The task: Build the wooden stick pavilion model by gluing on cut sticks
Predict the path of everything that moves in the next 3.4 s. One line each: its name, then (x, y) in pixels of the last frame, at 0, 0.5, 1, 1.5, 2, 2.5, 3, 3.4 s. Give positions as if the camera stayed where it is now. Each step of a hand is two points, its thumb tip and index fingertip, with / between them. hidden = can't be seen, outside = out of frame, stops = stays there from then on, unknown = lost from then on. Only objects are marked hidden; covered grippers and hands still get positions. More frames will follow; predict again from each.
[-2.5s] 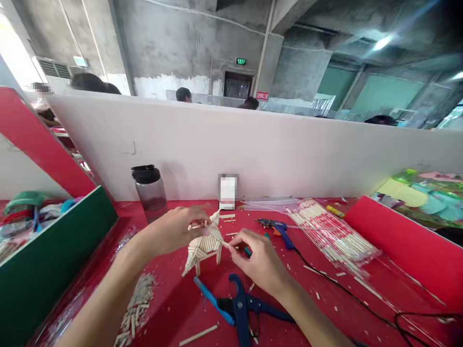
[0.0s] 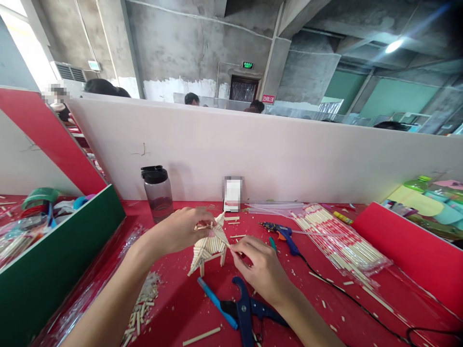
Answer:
wooden stick pavilion model: (209, 247) (210, 246) (209, 246) (211, 237) (211, 237) stops
left hand: (215, 230)/(215, 232) (216, 230)/(216, 232) (213, 230)/(215, 232) (215, 219)/(214, 220) (214, 220)/(213, 222) (214, 224)/(214, 223) (213, 226)/(213, 227) (212, 226)/(213, 227)
right hand: (237, 251)/(230, 256) (236, 251)/(230, 256) (233, 256)/(232, 246) (235, 239)/(234, 231) (234, 233)/(232, 233) (233, 237)/(231, 238) stops

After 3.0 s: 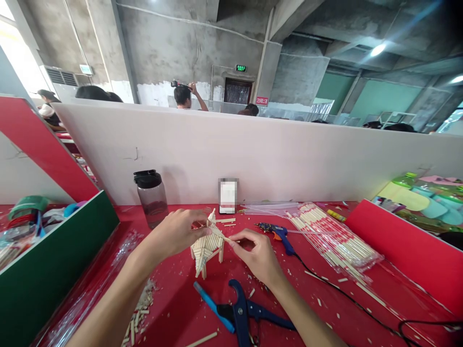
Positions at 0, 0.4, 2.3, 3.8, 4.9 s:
right hand: (231, 241)/(228, 241) (231, 241)/(227, 241) (222, 264)/(219, 256) (216, 271)/(212, 263) (225, 255)/(216, 241)

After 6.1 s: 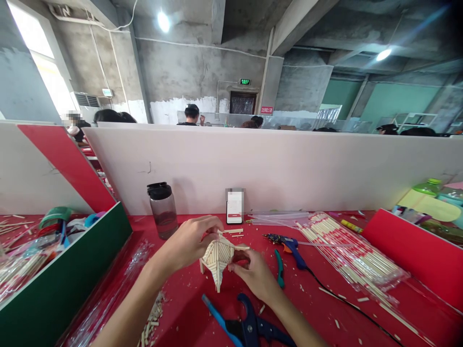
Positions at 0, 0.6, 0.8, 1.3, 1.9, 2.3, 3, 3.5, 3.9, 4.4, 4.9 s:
wooden stick pavilion model: (218, 255) (216, 253) (216, 255) (217, 256) (218, 260) (219, 261) (219, 261) (217, 260) (212, 257) (210, 259) (212, 252)
left hand: (216, 233)/(224, 234) (204, 223)/(209, 225) (215, 232)/(216, 239) (218, 235)/(217, 240) (219, 237)/(220, 241) (217, 237)/(219, 240) (217, 239)/(218, 243) (216, 240)/(219, 243) (214, 229)/(216, 234) (212, 239)/(216, 244) (215, 233)/(220, 234)
right hand: (230, 263)/(227, 253) (231, 265)/(224, 258) (231, 265)/(224, 255) (231, 263)/(224, 258) (233, 264)/(229, 265) (234, 264)/(229, 265) (234, 264)/(229, 266) (233, 266)/(227, 265) (226, 273)/(224, 272) (222, 279)/(225, 279) (226, 272)/(223, 273)

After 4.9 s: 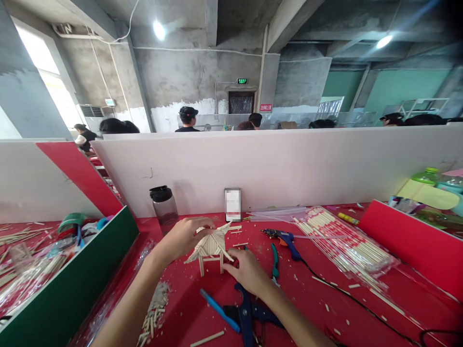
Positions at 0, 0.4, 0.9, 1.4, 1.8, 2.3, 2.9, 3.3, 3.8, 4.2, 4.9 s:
dark blue pipe cutter: (247, 312) (247, 312) (247, 312) (247, 312) (247, 312) (247, 312) (255, 305) (256, 302) (234, 336) (229, 338) (224, 345)
wooden stick: (208, 338) (208, 338) (214, 336) (208, 316) (210, 312) (201, 300) (206, 299) (206, 300) (209, 305) stops
left hand: (212, 230)/(217, 230) (206, 234)/(212, 224) (205, 342)/(211, 338) (204, 322)/(208, 328) (213, 326)/(220, 322) (201, 312)/(198, 327) (206, 315)/(205, 328) (206, 315)/(205, 328) (213, 327)/(217, 321) (212, 327)/(213, 328) (210, 324)/(211, 330)
right hand: (224, 265)/(222, 266) (224, 271)/(219, 265) (242, 290)/(235, 284) (219, 320)/(214, 322) (218, 312)/(214, 313) (235, 327)/(246, 296) (257, 337)/(263, 286) (263, 323)/(259, 286) outside/(231, 319) outside/(228, 345) outside/(219, 329)

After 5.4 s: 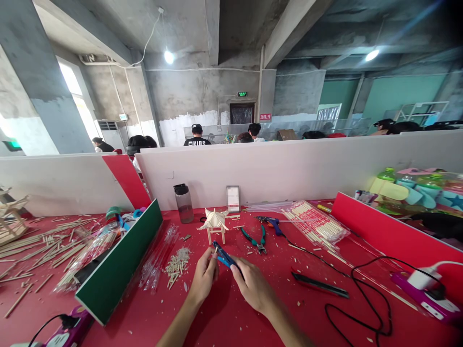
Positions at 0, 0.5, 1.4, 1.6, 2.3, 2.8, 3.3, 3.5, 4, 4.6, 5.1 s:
dark blue pipe cutter: (226, 257) (224, 257) (252, 254) (257, 253) (244, 252) (245, 255) stops
wooden stick: (216, 251) (216, 251) (214, 250) (215, 248) (219, 231) (219, 230) (219, 229) (218, 229) (215, 235) stops
left hand: (218, 252)/(220, 260) (220, 254)/(221, 261) (216, 252)/(216, 259) (218, 251)/(219, 255) (221, 231)/(224, 238) (220, 230)/(223, 235) (220, 229)/(223, 234) (220, 230)/(223, 235) (218, 234)/(222, 240) (217, 239)/(221, 243) (216, 239)/(220, 243)
right hand: (233, 264)/(225, 256) (231, 263)/(231, 272) (257, 256)/(260, 265) (261, 260)/(266, 256) (242, 253)/(244, 240) (225, 228)/(222, 219) (225, 230)/(221, 217) (227, 231)/(221, 217) (226, 235)/(218, 221) (225, 238)/(219, 225) (222, 239)/(219, 227)

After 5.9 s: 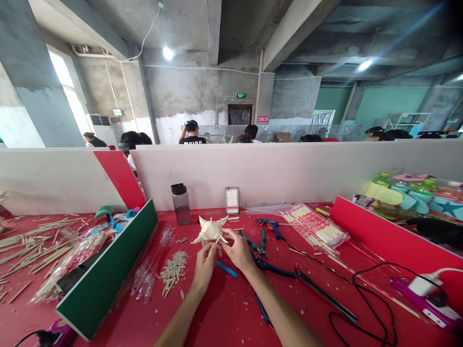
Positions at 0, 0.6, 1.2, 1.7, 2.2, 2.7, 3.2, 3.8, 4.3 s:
light blue pen: (227, 269) (227, 269) (227, 269) (227, 269) (224, 266) (234, 265) (251, 225) (239, 231) (243, 236)
right hand: (221, 241)/(219, 230) (221, 241)/(219, 230) (232, 238)/(228, 226) (248, 268)/(251, 252) (228, 271)/(232, 262) (241, 269)/(238, 272) (251, 229)/(247, 222) (234, 232)/(234, 233) (245, 241)/(235, 233)

